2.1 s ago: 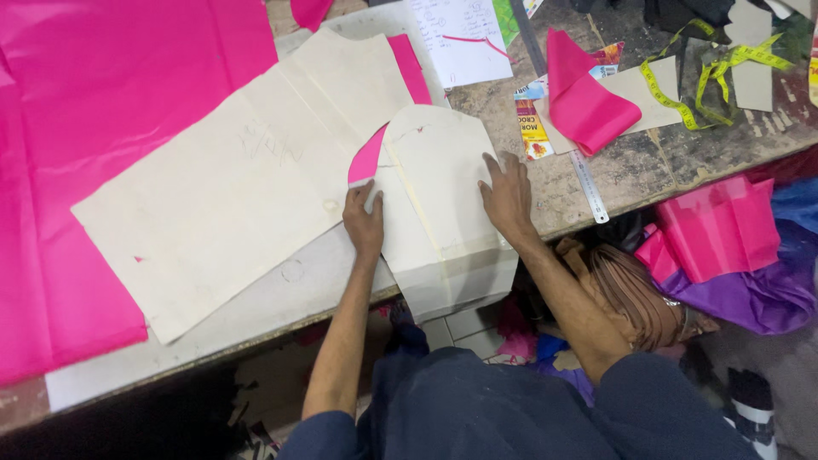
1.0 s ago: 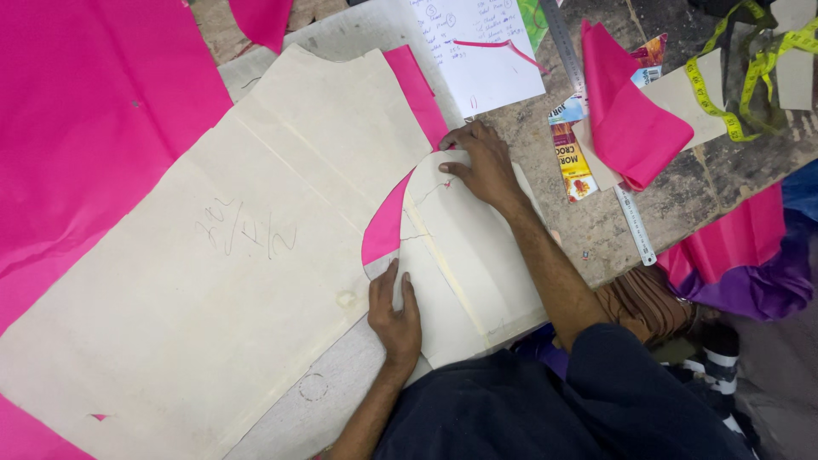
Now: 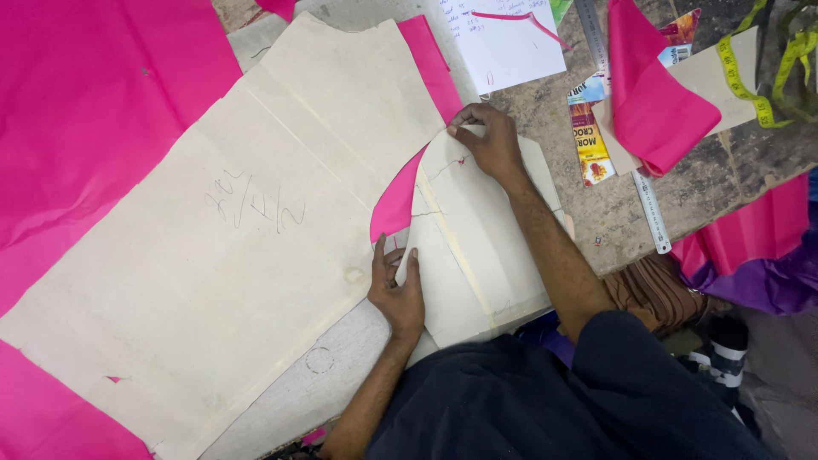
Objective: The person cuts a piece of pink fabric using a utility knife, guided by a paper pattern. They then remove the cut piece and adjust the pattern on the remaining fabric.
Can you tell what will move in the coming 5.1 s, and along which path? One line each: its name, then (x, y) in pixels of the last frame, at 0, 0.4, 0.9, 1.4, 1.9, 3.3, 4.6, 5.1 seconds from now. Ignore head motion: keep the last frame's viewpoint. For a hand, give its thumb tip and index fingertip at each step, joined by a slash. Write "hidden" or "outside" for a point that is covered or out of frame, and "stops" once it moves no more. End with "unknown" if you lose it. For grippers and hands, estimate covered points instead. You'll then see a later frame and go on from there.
cardboard sleeve pattern: (486, 253) (480, 245) (478, 246) (474, 244) (471, 243) (455, 250) (716, 102) (700, 65)
left hand: (413, 255)/(381, 233) (411, 247)/(383, 228) (401, 233)/(383, 219) (391, 228)/(375, 217) (392, 228)/(374, 215) (392, 234)/(379, 224) (657, 13)/outside (530, 73)/(557, 14)
right hand: (451, 130)/(455, 124) (443, 124)/(451, 117) (441, 122)/(449, 117) (440, 121)/(448, 116) (438, 122)/(446, 115) (538, 159)/(550, 134) (633, 299)/(630, 275) (603, 301)/(599, 280)

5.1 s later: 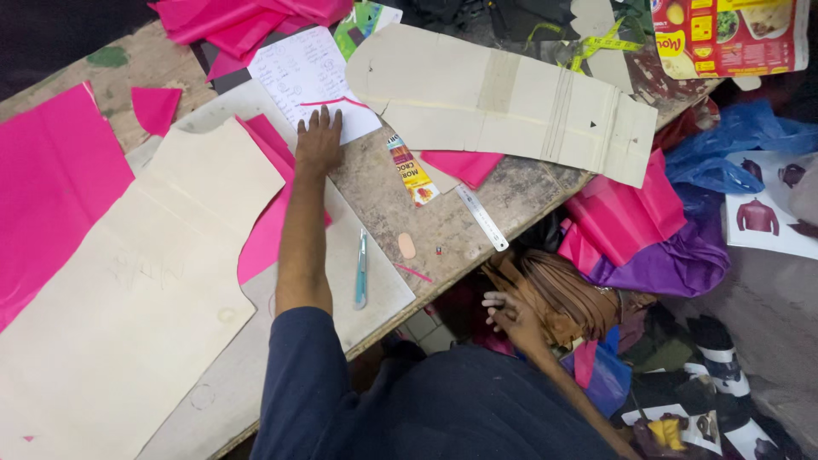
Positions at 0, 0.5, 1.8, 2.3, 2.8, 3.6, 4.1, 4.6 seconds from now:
jacket printout with handwritten notes on back: (311, 84) (307, 73) (312, 90) (314, 88) (294, 146) (253, 258) (243, 269) (253, 282)
left hand: (345, 134)/(347, 92) (368, 135)/(341, 93) (405, 276)/(406, 269) (402, 265)/(401, 258) (343, 231)/(277, 230) (238, 308)/(232, 304) (197, 308)/(165, 299) (217, 291)/(222, 283)
right hand: (488, 308)/(483, 290) (465, 297)/(460, 283) (287, 32)/(301, 17) (289, 27)/(290, 8) unknown

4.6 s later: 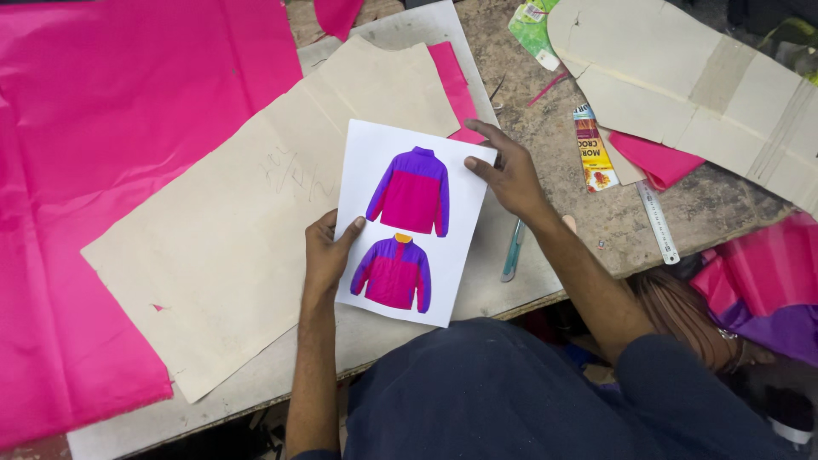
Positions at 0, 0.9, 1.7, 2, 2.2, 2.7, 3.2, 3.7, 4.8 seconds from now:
jacket printout with handwritten notes on back: (409, 222) (441, 238) (447, 243) (451, 248) (450, 249) (443, 251) (385, 185) stops
left hand: (363, 220)/(364, 213) (388, 254)/(391, 248) (394, 274)/(397, 268) (394, 278)/(398, 271) (392, 278)/(397, 271) (388, 273)/(391, 267) (355, 214)/(355, 209) stops
right hand: (464, 165)/(468, 126) (500, 235)/(523, 184) (506, 227)/(539, 173) (509, 232)/(541, 179) (510, 235)/(541, 182) (527, 252)/(566, 197) outside outside outside

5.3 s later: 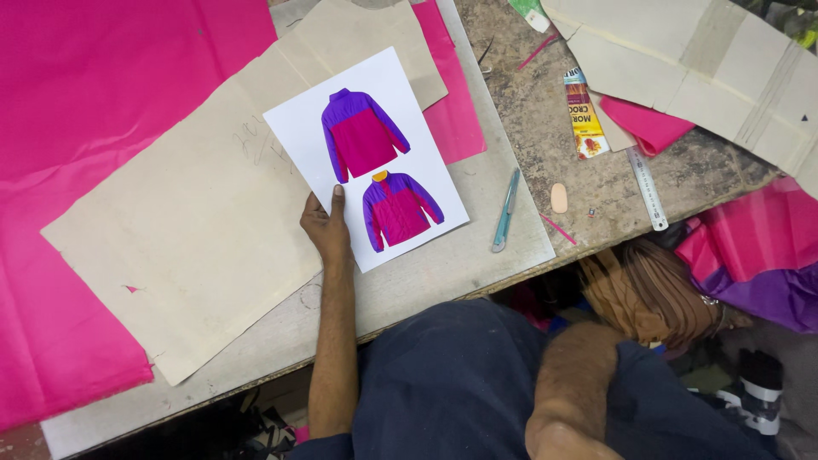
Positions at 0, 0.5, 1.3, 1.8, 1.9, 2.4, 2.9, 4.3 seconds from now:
jacket printout with handwritten notes on back: (371, 160) (369, 161) (366, 160) (362, 159) (361, 160) (359, 158) (352, 161) (359, 160)
teal utility knife: (506, 211) (506, 211) (506, 211) (509, 203) (520, 184) (510, 175) (520, 181) (520, 181)

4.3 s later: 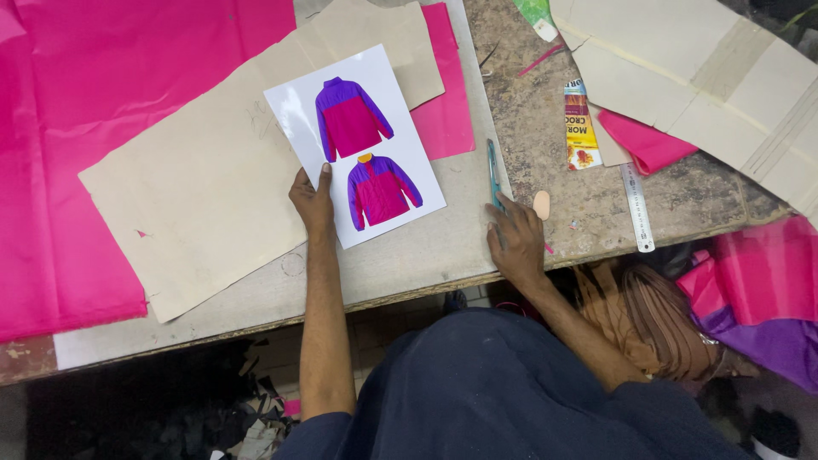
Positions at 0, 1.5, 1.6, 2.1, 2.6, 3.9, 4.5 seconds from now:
jacket printout with handwritten notes on back: (359, 147) (358, 145) (358, 145) (358, 145) (406, 105) (497, 28) (495, 22)
left hand: (327, 164)/(325, 159) (327, 165)/(327, 162) (327, 164)/(326, 160) (327, 165)/(326, 159) (369, 132)/(369, 127) (446, 52)/(446, 50) (443, 50)/(442, 49)
right hand: (492, 229)/(491, 206) (492, 229)/(488, 208) (492, 230)/(489, 208) (486, 228)/(488, 202) (473, 171)/(475, 144) (530, 138)/(534, 122) (529, 135)/(534, 122)

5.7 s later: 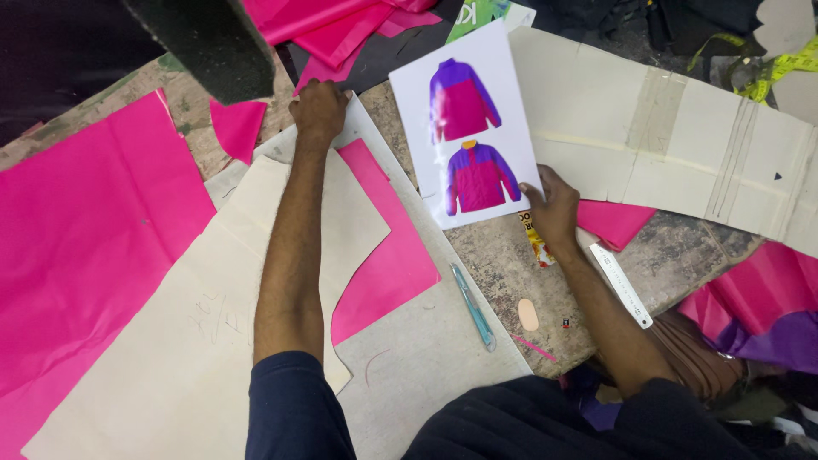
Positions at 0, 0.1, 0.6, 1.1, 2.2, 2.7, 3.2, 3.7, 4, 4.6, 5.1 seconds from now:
cardboard sleeve pattern: (649, 130) (649, 130) (649, 130) (646, 132) (656, 90) (511, 346) (439, 381) outside outside (462, 439) (447, 437)
jacket printout with handwritten notes on back: (465, 125) (454, 143) (449, 167) stops
left hand: (353, 89)/(339, 91) (351, 85)/(336, 86) (367, 113)/(351, 91) outside (348, 447)/(349, 422) (392, 362)/(374, 332) (386, 395)/(384, 373) outside outside (414, 433)/(398, 416) (404, 446)/(381, 431)
right hand: (522, 183)/(525, 165) (515, 191)/(517, 172) (560, 186)/(577, 151) (628, 195)/(605, 162) (693, 128)/(669, 103) (555, 378)/(529, 353) (504, 371)/(542, 317) (557, 414)/(552, 379) (532, 401)/(532, 383) (490, 358)/(485, 344) (486, 367)/(477, 352)

